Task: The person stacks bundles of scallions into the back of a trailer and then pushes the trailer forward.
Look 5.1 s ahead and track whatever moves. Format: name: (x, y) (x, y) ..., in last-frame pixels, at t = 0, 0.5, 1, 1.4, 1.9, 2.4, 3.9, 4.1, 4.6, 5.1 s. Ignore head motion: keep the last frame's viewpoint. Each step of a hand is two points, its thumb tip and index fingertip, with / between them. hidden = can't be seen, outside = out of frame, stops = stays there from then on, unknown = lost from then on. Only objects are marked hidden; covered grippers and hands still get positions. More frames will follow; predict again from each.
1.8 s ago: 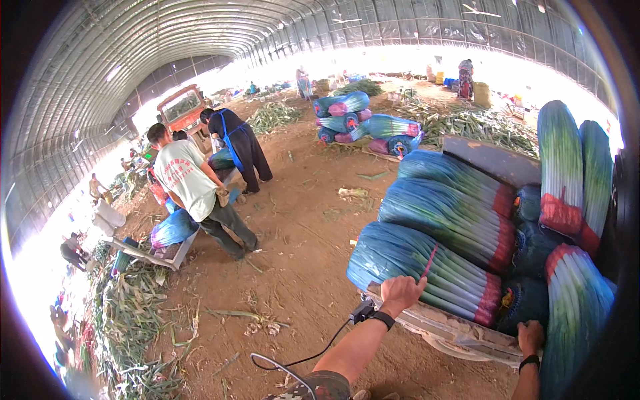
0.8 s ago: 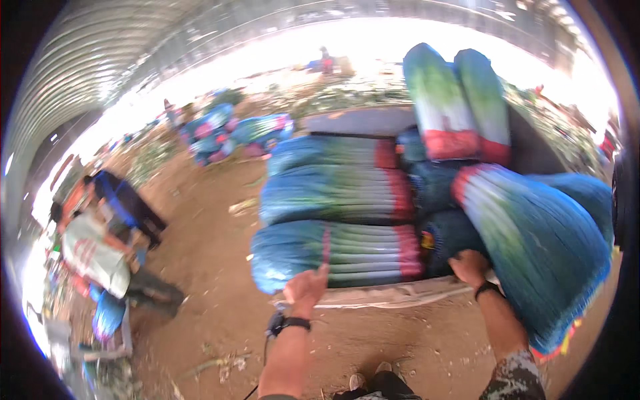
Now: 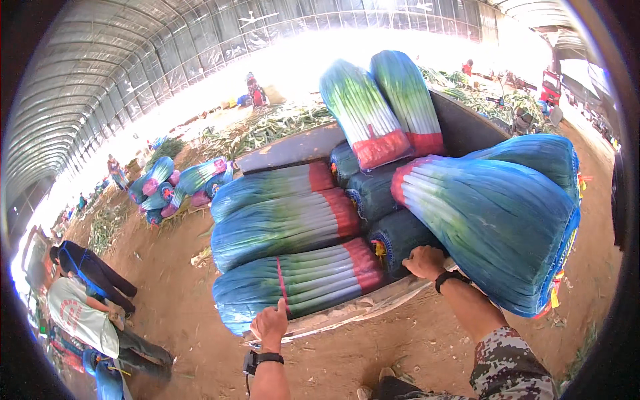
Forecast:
right hand: (405, 263)/(416, 261) (406, 263)/(416, 263) (411, 258)/(421, 258) (412, 252)/(421, 253) (411, 249)/(419, 248) (406, 252)/(413, 248) (410, 254)/(417, 254) (410, 254)/(416, 254) (410, 257)/(417, 257) (406, 260)/(412, 260)

